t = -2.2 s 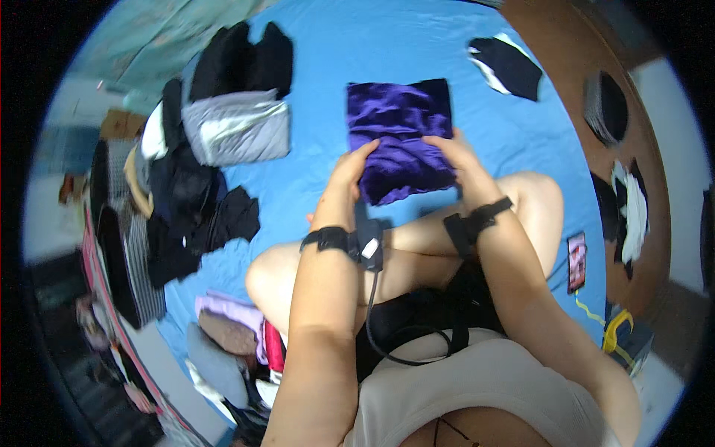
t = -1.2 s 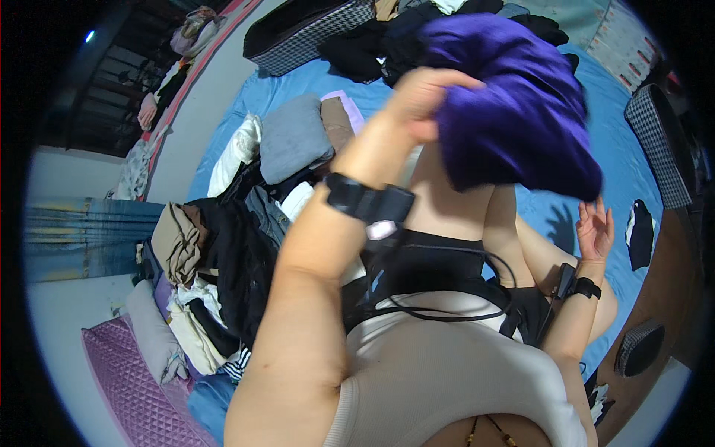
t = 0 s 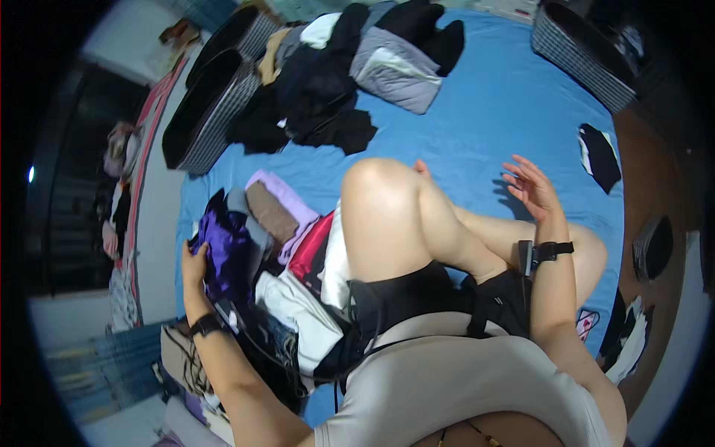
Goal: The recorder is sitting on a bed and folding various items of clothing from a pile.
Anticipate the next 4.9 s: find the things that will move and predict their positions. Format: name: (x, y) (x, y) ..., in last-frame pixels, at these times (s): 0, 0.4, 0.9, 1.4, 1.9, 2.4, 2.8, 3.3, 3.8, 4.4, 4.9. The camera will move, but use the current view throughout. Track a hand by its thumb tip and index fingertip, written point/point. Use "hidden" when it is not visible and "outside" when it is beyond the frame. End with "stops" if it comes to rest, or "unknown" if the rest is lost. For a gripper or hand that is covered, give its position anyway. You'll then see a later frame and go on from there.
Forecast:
purple satin garment: (227, 248) (200, 230) stops
gray quilted pillow cover: (397, 70) (397, 70) (385, 76) (399, 31) outside (509, 168) (495, 163) (524, 213) (533, 219) (570, 222) (521, 241)
left hand: (203, 250)/(189, 245) (315, 156)/(315, 139) (353, 92)/(347, 86) outside outside (494, 195)/(487, 199) (384, 131)/(369, 96) (424, 168)/(436, 160) (510, 232)/(504, 220) (482, 207)/(494, 195) (468, 296)/(473, 282)
right hand: (521, 165)/(511, 156) (527, 160)/(517, 154) (496, 151)/(487, 146) (486, 145)/(482, 144) (503, 150)/(481, 145) (519, 176)/(501, 172) (560, 223)/(540, 203) (588, 233)/(576, 217) (505, 240)/(507, 210) (623, 256)/(630, 228) (586, 336)/(603, 308)

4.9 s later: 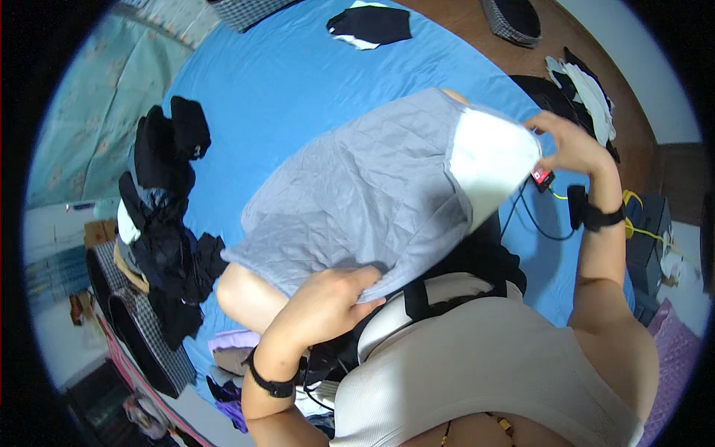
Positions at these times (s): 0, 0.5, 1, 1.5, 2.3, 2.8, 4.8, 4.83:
gray quilted pillow cover: (369, 196) (375, 205) (311, 209) (308, 232) (292, 233) (291, 220) (273, 144) (270, 144)
left hand: (375, 295)/(367, 280) (326, 315)/(330, 260) (139, 289)/(136, 278) (207, 396)/(202, 379) (177, 360)/(172, 337) (160, 345)/(151, 332) (169, 245)/(173, 239) (163, 236)/(167, 230)
right hand: (537, 167)/(522, 125) (480, 229)/(472, 219) (474, 187)/(458, 183) (525, 167)/(539, 164) (357, 269)/(320, 233) (410, 133)/(400, 125) (398, 55)/(394, 54) (385, 43)/(379, 43)

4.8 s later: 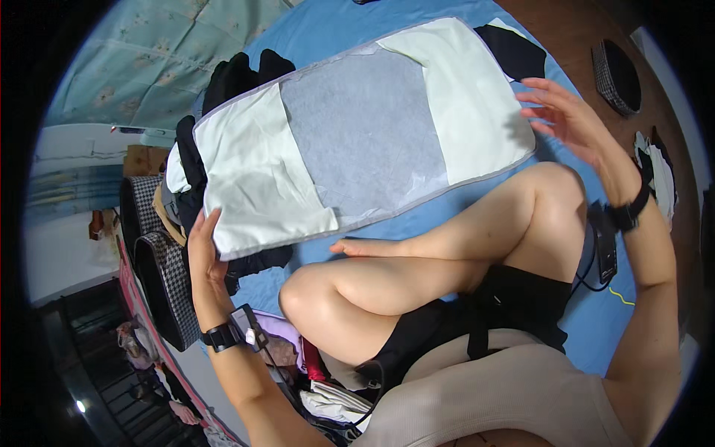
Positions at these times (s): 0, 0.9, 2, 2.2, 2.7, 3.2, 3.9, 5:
gray quilted pillow cover: (362, 134) (403, 110) (379, 122) (380, 121) (401, 111) (417, 95) (421, 112) (431, 111)
left hand: (220, 209)/(224, 200) (408, 121)/(382, 96) (291, 173)/(291, 171) (289, 166)/(290, 163) (386, 25)/(388, 15) (475, 57)/(454, 52) (374, 141)/(357, 141) (400, 155)/(389, 154)
right hand: (538, 94)/(526, 84) (381, 183)/(389, 173) (389, 196)/(373, 183) (387, 197)/(373, 184) (443, 134)/(435, 116) (521, 99)/(527, 82) (537, 54)/(527, 47) (474, 56)/(475, 43)

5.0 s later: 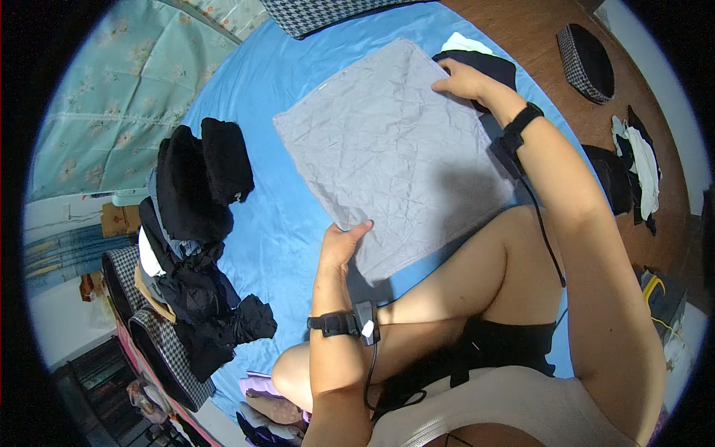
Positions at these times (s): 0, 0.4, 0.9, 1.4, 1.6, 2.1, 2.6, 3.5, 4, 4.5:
gray quilted pillow cover: (393, 156) (396, 152) (406, 237) (384, 190) (384, 190) (387, 184) (380, 181) (359, 187) (338, 207) (361, 201)
left hand: (366, 218)/(355, 213) (385, 257)/(383, 251) (316, 334)/(330, 336) (273, 207)/(294, 200) (289, 212)/(293, 208) (310, 215)/(303, 216) (307, 214)/(309, 214) (298, 222)/(301, 218) (333, 229)/(313, 193) (355, 214)/(340, 182)
right hand: (434, 87)/(435, 67) (496, 161)/(488, 154) (527, 224)/(509, 220) (465, 113)/(457, 123) (461, 131)/(458, 132) (429, 120)/(432, 121) (430, 128)/(435, 122) (390, 139)/(393, 132) (359, 211)/(348, 211) (372, 197)/(394, 158)

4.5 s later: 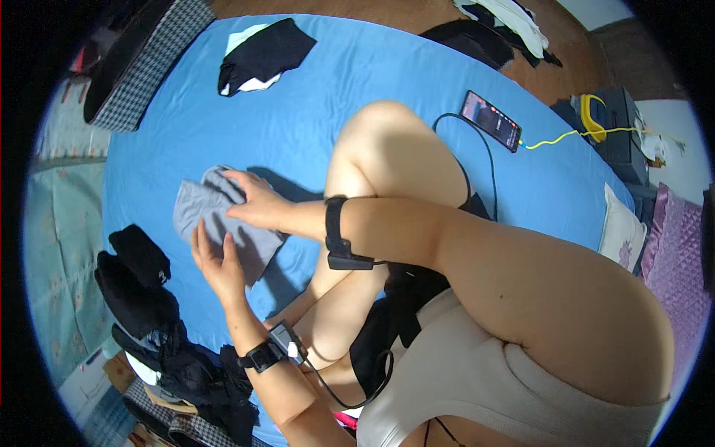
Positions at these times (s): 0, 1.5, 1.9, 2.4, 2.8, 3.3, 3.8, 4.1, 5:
gray quilted pillow cover: (227, 221) (232, 240) (225, 207) (159, 339) outside outside outside stops
black lace garment: (201, 378) (201, 378) (201, 378) (201, 378) (201, 378) (201, 378) (201, 378) (203, 371) (182, 335)
left hand: (232, 234)/(205, 219) (232, 252)/(244, 251) (225, 214)/(229, 207) (173, 335)/(163, 320) outside outside (245, 385)/(229, 382) (219, 357)/(187, 360) (199, 331)/(173, 331)
right hand: (232, 212)/(232, 171) (232, 181)/(224, 188) (233, 162)/(230, 171) (251, 126)/(247, 134) (243, 155)/(239, 159) (245, 169)/(242, 171) (260, 183)/(258, 181) (260, 185)/(257, 185) (240, 203)/(238, 218)

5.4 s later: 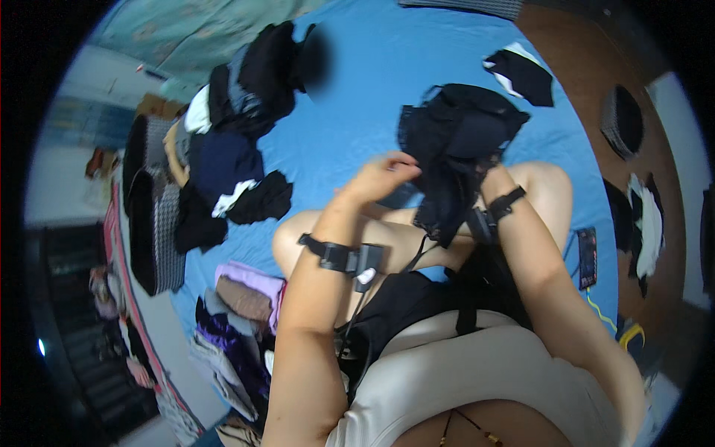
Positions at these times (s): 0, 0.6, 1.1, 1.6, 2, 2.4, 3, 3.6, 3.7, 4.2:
black lace garment: (458, 145) (428, 158) (421, 123) (404, 139) (425, 146) (456, 123) (445, 132) (425, 145) (421, 149) (390, 140)
left hand: (418, 174)/(413, 164) (395, 132)/(396, 128) (367, 114)/(368, 110) (383, 115)/(393, 102) (413, 184)/(419, 157) (383, 125)/(379, 127) (382, 108)/(406, 135) (393, 124)/(406, 122) (395, 129)/(406, 121) (357, 132)/(384, 110)
right hand: (460, 127)/(452, 111) (467, 124)/(435, 122) (447, 114)/(444, 105) (425, 137)/(408, 126) (464, 122)/(462, 101) (481, 109)/(462, 79) (519, 107)/(464, 78) (471, 110)/(447, 94) (468, 112)/(452, 93) (447, 124)/(416, 128)

